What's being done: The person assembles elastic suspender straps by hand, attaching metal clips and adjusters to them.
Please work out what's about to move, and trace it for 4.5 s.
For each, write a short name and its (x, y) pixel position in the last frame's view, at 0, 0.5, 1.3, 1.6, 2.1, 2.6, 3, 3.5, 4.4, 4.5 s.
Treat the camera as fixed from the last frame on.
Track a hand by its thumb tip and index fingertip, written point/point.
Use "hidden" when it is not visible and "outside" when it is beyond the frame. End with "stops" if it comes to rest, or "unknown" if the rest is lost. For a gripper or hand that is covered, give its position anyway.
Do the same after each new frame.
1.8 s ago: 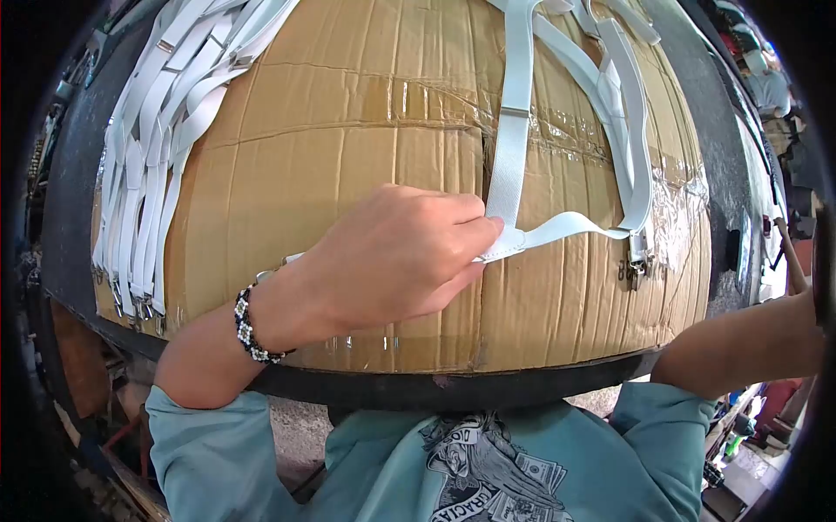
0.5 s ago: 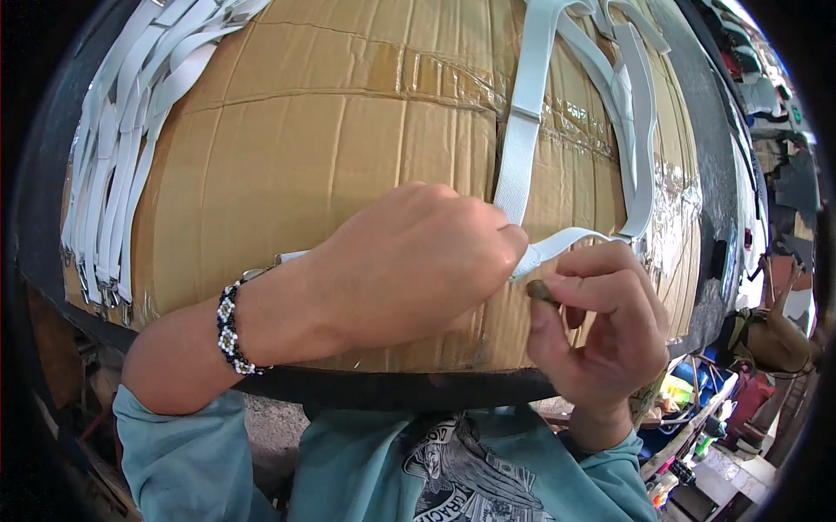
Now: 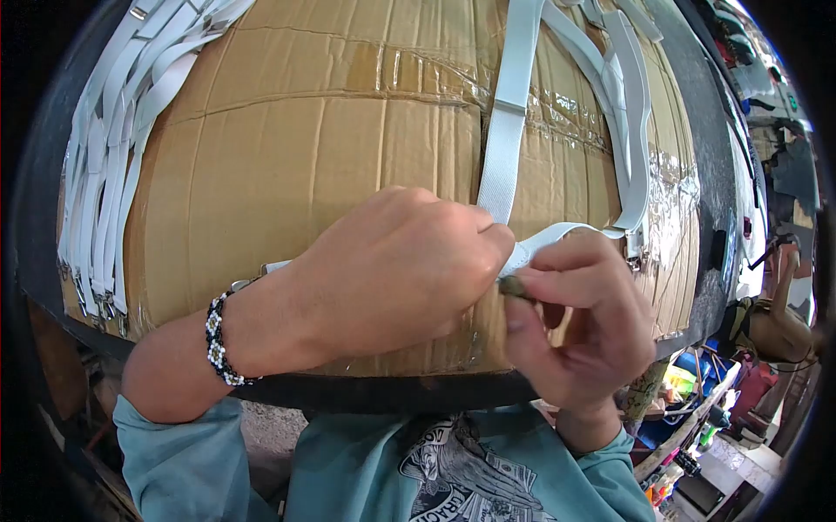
small brownish rubbing lump: (511, 284) (506, 277) (531, 273) (513, 287) (500, 281) (538, 280) (518, 260) (523, 271) (512, 270) (525, 266)
left hand: (461, 285)/(472, 260) (461, 285)/(468, 260) (461, 282)/(463, 261) (461, 287)/(460, 265) (458, 287)/(467, 259) (454, 288)/(466, 260) (453, 287)/(469, 260) (454, 282)/(472, 253) (448, 279)/(485, 246) (448, 280)/(484, 247)
right hand: (514, 294)/(534, 279) (506, 288)/(525, 272) (520, 283)/(545, 274) (506, 294)/(525, 283) (500, 290)/(520, 273) (529, 295)/(548, 274) (529, 271)/(528, 248) (528, 279)/(533, 256) (514, 285)/(533, 264) (524, 284)/(544, 263)

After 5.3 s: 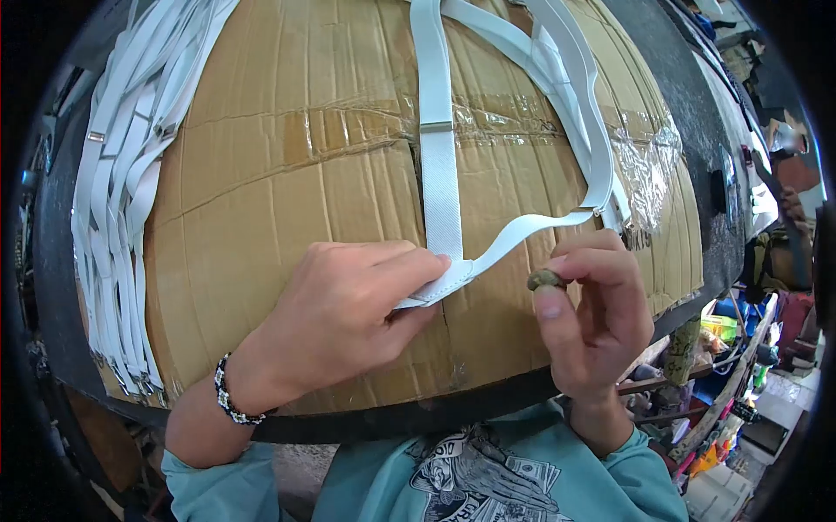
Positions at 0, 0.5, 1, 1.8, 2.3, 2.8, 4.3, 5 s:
white elastic suspender: (441, 202) (461, 206) (463, 180) (459, 179) (451, 181) (458, 192) (455, 196) (455, 200)
small brownish rubbing lump: (545, 279) (542, 269) (516, 279) (514, 276) (510, 275) (501, 289) (489, 280) (462, 304)
left hand: (424, 302)/(448, 265) (425, 300)/(466, 265) (420, 293)/(469, 221) (425, 298)/(459, 253) (430, 293)/(444, 259) (433, 310)/(446, 282) (432, 309)/(443, 285) (433, 310)/(431, 287)
right hand: (534, 289)/(555, 263) (534, 279)/(549, 247) (508, 291)/(517, 257) (516, 288)/(524, 262) (505, 293)/(518, 259) (505, 300)/(510, 273) (489, 294)/(485, 268) (467, 305)/(466, 282)

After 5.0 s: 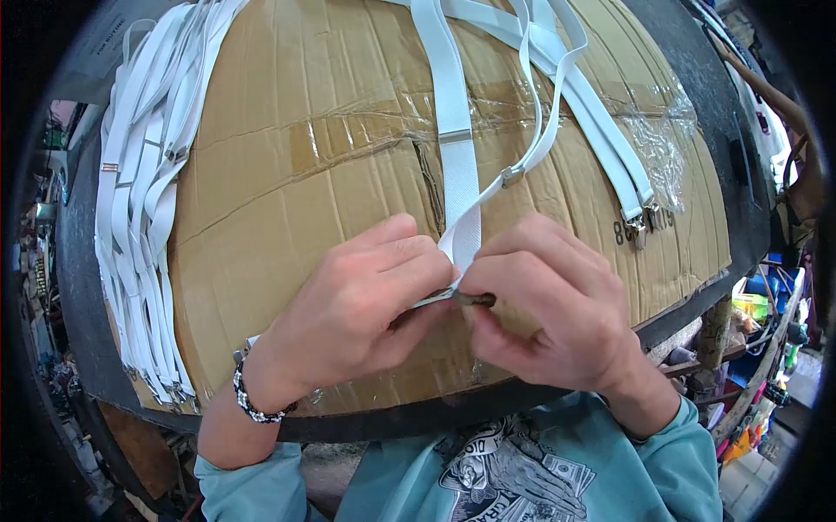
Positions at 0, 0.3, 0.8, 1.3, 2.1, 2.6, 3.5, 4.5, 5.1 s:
small brownish rubbing lump: (474, 299) (510, 268) (513, 259) (508, 266) (467, 301) (479, 295) (502, 272) (495, 278) (469, 299)
right hand: (481, 299)/(475, 276) (512, 274)/(505, 254) (511, 276)/(508, 253) (511, 279)/(509, 254) (483, 299)/(482, 280) (493, 293)/(491, 272) (504, 285)/(505, 262) (499, 283)/(508, 271) (484, 303)/(479, 285)

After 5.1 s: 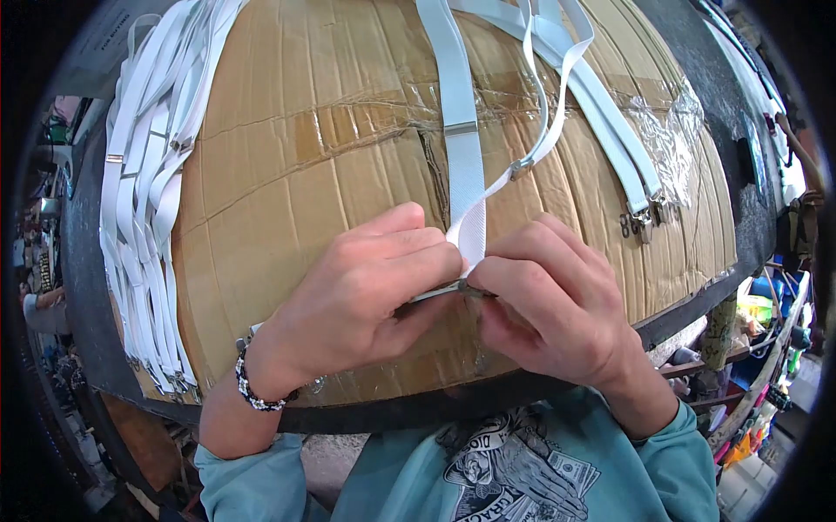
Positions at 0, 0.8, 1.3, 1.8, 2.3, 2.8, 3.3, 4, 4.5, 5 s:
white elastic suspender: (466, 185) (466, 184) (465, 183) (457, 188) (454, 187) (516, 170) (518, 176) (504, 179) (486, 200) (491, 203)
small brownish rubbing lump: (473, 288) (513, 257) (508, 262) (511, 275) (538, 254) (552, 255) (540, 266) (528, 261) (529, 287) hidden
left hand: (445, 296)/(454, 275) (456, 295)/(454, 278) (455, 295)/(456, 278) (458, 292)/(456, 270) (457, 288)/(454, 266) (396, 240)/(454, 247) (419, 227)/(461, 170) (486, 318)/(481, 204) (476, 307)/(490, 261) (441, 321)/(476, 281)
right hand: (488, 293)/(482, 273) (514, 270)/(518, 256) (513, 268)/(513, 250) (510, 287)/(513, 267) (536, 269)/(539, 254) (566, 262)/(569, 214) (535, 280)/(548, 239) (524, 273)/(528, 236) (531, 291)/(532, 272) (491, 313)/(455, 307)

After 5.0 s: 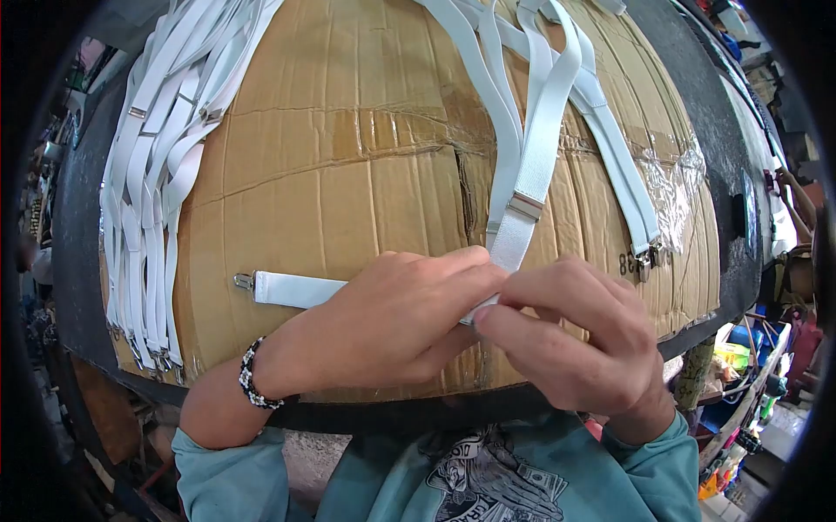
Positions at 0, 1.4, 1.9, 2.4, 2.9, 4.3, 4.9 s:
white elastic suspender: (517, 228) (514, 236) (515, 239) (538, 227) (561, 241) (524, 166) (493, 201)
small brownish rubbing lump: hidden (524, 307) (505, 314) (520, 326) (582, 316) (626, 265) (615, 257)
left hand: (457, 330)/(494, 297) (458, 325)/(497, 295) (440, 327)/(500, 291) (507, 310)/(500, 247) (459, 324)/(521, 265) (453, 254)/(489, 199) (466, 285)/(473, 266)
right hand: (509, 327)/(488, 316) (541, 315)/(536, 286) (523, 318)/(518, 299) (529, 329)/(534, 304) (573, 322)/(588, 303) (631, 276)/(627, 255) (615, 263)/(621, 252)

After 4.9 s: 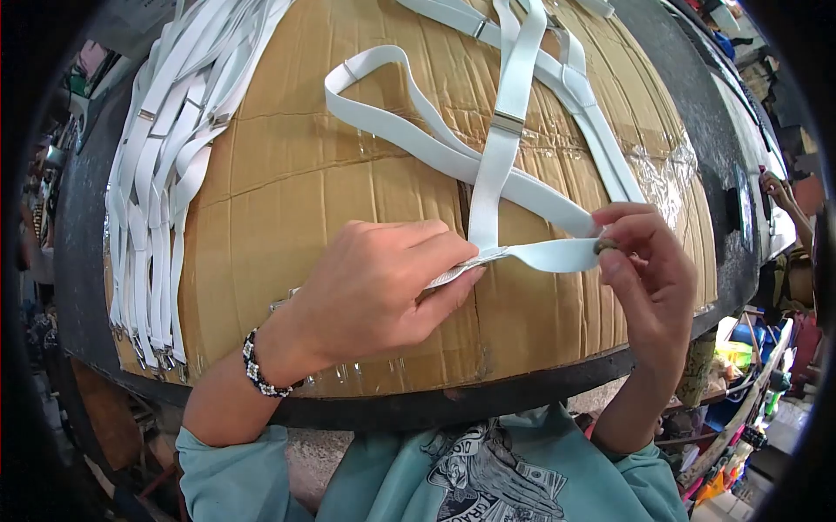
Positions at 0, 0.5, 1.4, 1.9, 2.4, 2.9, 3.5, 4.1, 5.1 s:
small brownish rubbing lump: (606, 245) (481, 274) (514, 270) (498, 276) (500, 267) (499, 281) (507, 267) (495, 275) (565, 327)
right hand: (607, 252)/(611, 241) (492, 282)/(488, 262) (515, 278)/(512, 253) (504, 280)/(503, 259) (508, 276)/(503, 253) (504, 279)/(502, 256) (513, 272)/(516, 249) (505, 280)/(506, 261) (564, 335)/(571, 320)

